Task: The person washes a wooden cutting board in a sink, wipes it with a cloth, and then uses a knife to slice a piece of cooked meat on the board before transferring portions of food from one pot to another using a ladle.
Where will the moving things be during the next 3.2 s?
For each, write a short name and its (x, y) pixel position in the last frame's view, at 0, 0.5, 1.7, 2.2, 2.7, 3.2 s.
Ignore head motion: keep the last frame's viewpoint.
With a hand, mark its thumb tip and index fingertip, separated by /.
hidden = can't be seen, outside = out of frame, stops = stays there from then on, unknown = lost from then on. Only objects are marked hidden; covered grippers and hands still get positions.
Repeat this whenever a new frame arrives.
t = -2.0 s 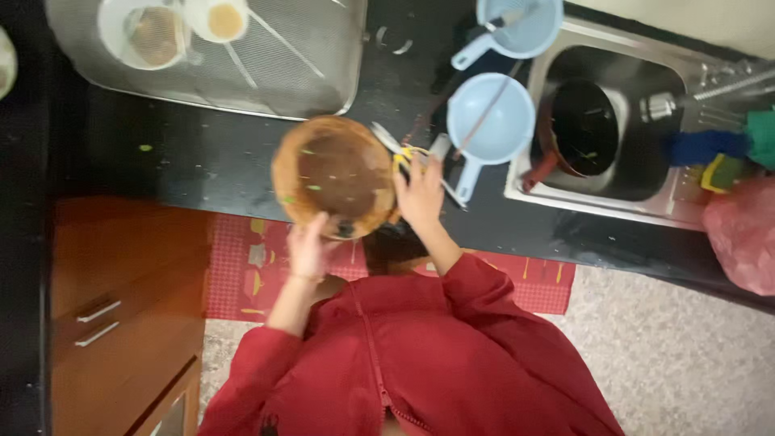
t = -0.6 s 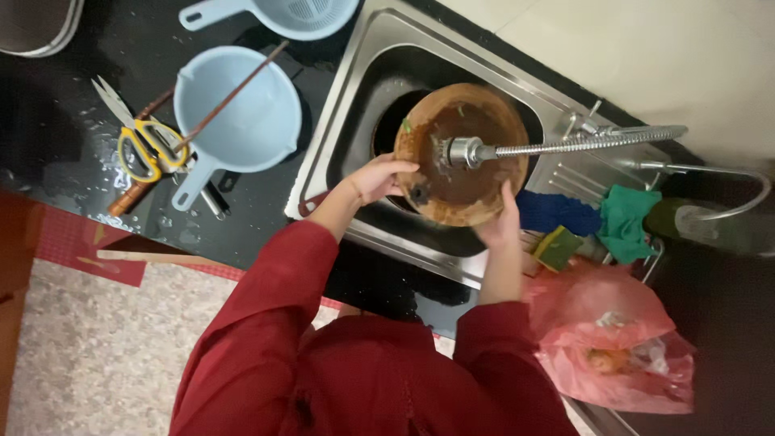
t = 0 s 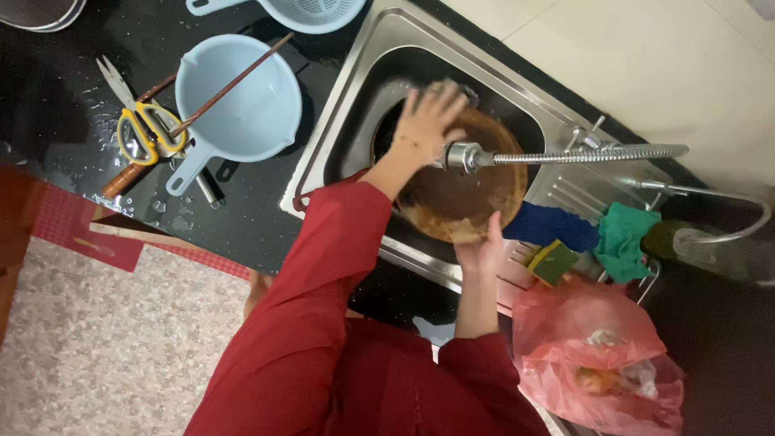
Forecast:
round wooden cutting board: (460, 176) (447, 185) (433, 167) (454, 168) (442, 166) (430, 174)
left hand: (464, 143)/(466, 102) (468, 130)/(456, 108) (414, 147)/(407, 152) (419, 130)/(408, 135) (482, 190)/(477, 149) (469, 173)/(469, 119)
right hand: (500, 211)/(483, 199) (496, 206)/(475, 195) (457, 156)/(483, 134) (503, 163)/(514, 164) (507, 194)/(478, 183) (494, 203)/(464, 191)

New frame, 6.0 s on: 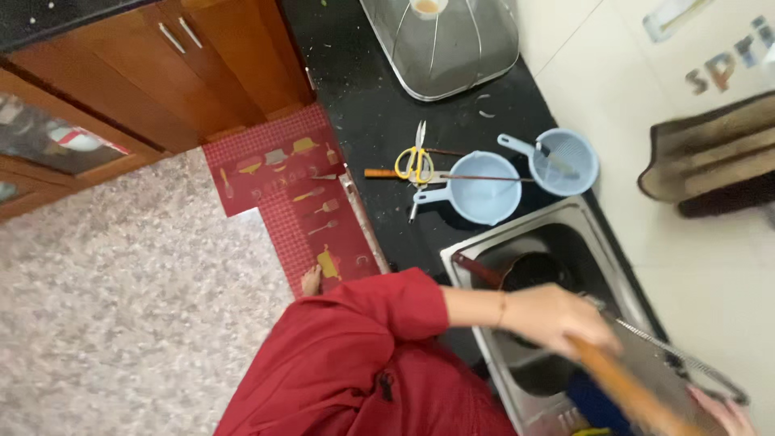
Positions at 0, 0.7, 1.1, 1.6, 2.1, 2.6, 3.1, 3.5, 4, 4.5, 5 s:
round wooden cutting board: (642, 390) (501, 228) (670, 186) (709, 171) (710, 201) (434, 181) (304, 153) (333, 93) (344, 77) (337, 61) (342, 70)
tan towel with brown trim: (712, 151) (755, 147) outside outside outside (725, 236) hidden hidden hidden hidden hidden
left hand: (592, 377)/(620, 354) (459, 207)/(457, 194) (611, 158)/(608, 155) (660, 152)/(658, 152) (649, 154)/(654, 156) (361, 150)/(375, 145) (180, 153)/(191, 152) (150, 95)/(162, 100) outside outside outside
right hand: (607, 403)/(653, 389) (690, 190)/(709, 183) (604, 205)/(625, 161) (629, 249)/(638, 208) (626, 232)/(634, 191) (528, 248)/(508, 231) (334, 170)/(327, 178) (342, 107)/(337, 117) (348, 87)/(363, 122) (340, 86)/(346, 94) (354, 147)/(356, 154)

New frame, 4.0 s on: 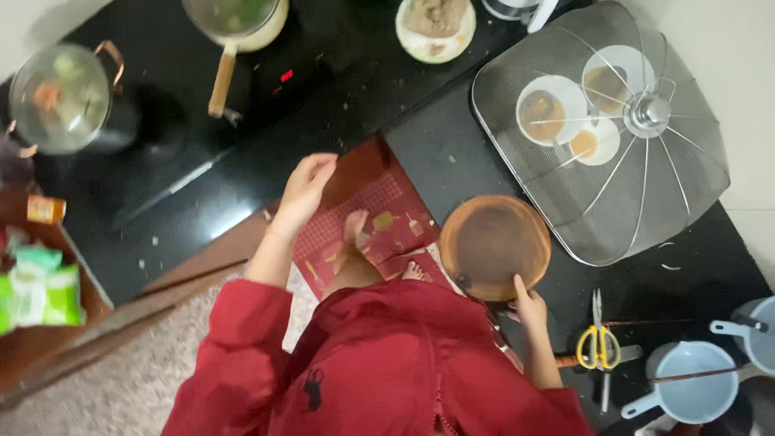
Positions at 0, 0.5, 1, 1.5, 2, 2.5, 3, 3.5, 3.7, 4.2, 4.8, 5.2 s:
round wooden cutting board: (494, 247) (495, 253) (502, 264) stops
wooden-handled cleaver knife: (593, 357) (593, 357) (593, 357) (601, 376) outside outside outside outside outside (602, 356) (526, 266) (561, 298)
small white floral plate: (435, 27) (435, 27) (435, 27) (435, 27) (435, 27) (435, 27) (435, 27) (435, 27) (435, 27) (435, 27) (453, 77) (523, 236)
piece of cooked meat: (436, 15) (436, 15) (436, 15) (436, 15) (436, 15) (436, 15) (436, 15) (436, 15) (436, 15) (436, 15) (458, 63) (535, 227)
left hand: (335, 169)/(337, 162) (414, 33)/(409, 18) (480, 101)/(492, 91) (570, 295)/(584, 295) outside outside outside outside outside (440, 111)/(434, 111) (446, 98)/(435, 89) (501, 272)/(499, 247)
right hand: (513, 275)/(523, 292) (512, 287)/(520, 295) (546, 362)/(552, 373) (563, 382)/(566, 376) outside outside outside outside outside (580, 383)/(591, 386) (523, 301)/(538, 288) (571, 427)/(583, 418)

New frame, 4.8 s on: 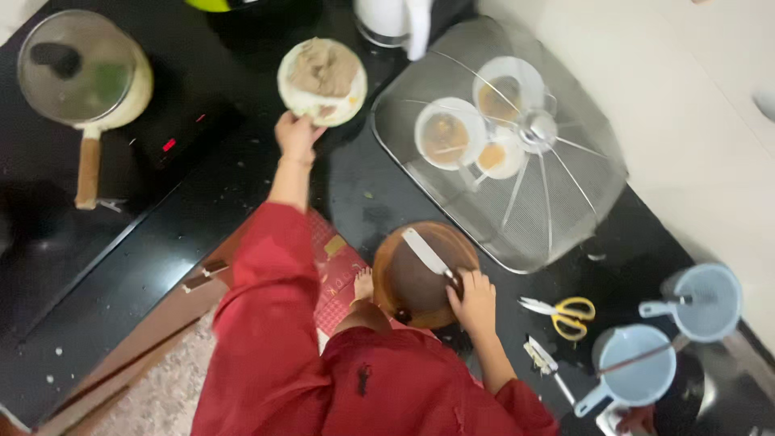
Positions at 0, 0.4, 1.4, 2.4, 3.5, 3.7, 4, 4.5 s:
small white floral plate: (322, 82) (415, 231) outside outside outside outside outside outside
piece of cooked meat: (323, 68) (421, 215) outside outside outside outside outside outside
left hand: (315, 107)/(305, 99) (398, 278)/(393, 252) outside outside outside outside outside outside
right hand: (447, 293)/(459, 277) (516, 407)/(525, 396) outside outside outside outside outside outside

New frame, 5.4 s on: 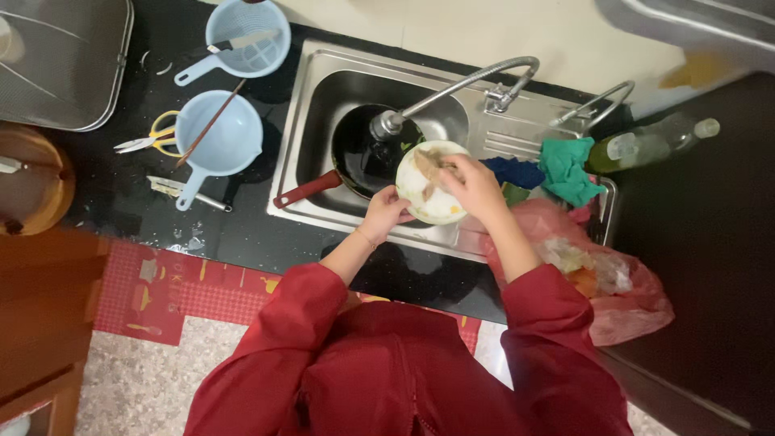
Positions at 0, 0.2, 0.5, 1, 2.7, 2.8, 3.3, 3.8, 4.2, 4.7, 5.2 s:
round wooden cutting board: (22, 179) (22, 179) (22, 179) (22, 179) (22, 179) (22, 179) (22, 179) (22, 179) (30, 179) (38, 178) (38, 178)
small white floral plate: (437, 183) (427, 181) (412, 180) (400, 160) (153, 278) (118, 301) outside outside outside outside outside
piece of cooked meat: (436, 168) (428, 171) (417, 169) (400, 154) (127, 289) (91, 313) outside outside outside outside outside
left hand: (413, 204)/(414, 196) (400, 201)/(401, 193) (384, 199)/(386, 191) (379, 169)/(367, 172) (154, 334)/(149, 333) (119, 354)/(114, 350) outside outside outside outside outside
right hand: (436, 177)/(440, 163) (436, 156)/(436, 153) (433, 154)/(437, 152) (369, 164)/(421, 141) (260, 177)/(269, 151) (246, 201)/(244, 192) (96, 246)/(100, 238) (5, 229)/(10, 219) outside outside outside

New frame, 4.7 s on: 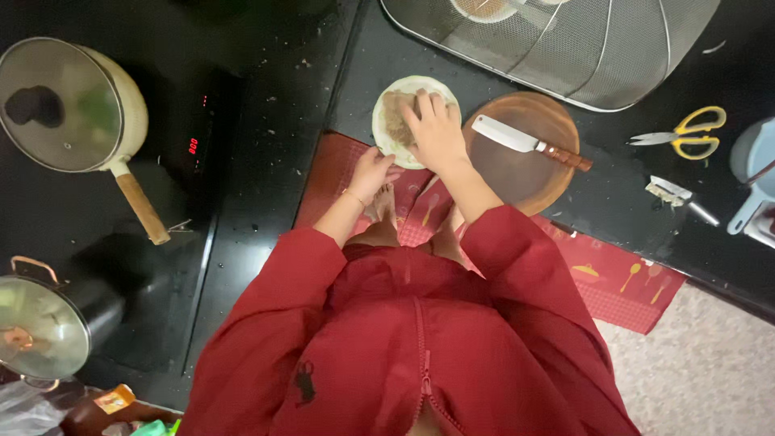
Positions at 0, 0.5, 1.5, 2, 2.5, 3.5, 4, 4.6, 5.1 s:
wooden-handled cleaver knife: (529, 142) (529, 142) (529, 142) (525, 148) (524, 180) (506, 149) (513, 173) (514, 210) (511, 206)
piece of cooked meat: (409, 116) (413, 107) (419, 106) (422, 115) (519, 150) (525, 141) (532, 156) (530, 157) (526, 163)
left hand: (400, 151)/(395, 145) (371, 155)/(379, 138) (407, 143)/(418, 111) (409, 140)/(422, 89) (500, 178)/(504, 125) (509, 162)/(513, 127) (513, 172)/(518, 138) (514, 176)/(516, 135) (479, 190)/(499, 171)
right hand: (410, 154)/(399, 101) (400, 133)/(418, 85) (444, 143)/(464, 93) (534, 167)/(545, 166) (518, 219)/(530, 206) (500, 185)/(512, 192) (507, 206)/(517, 213) (512, 239)/(523, 247) (509, 239)/(519, 247)

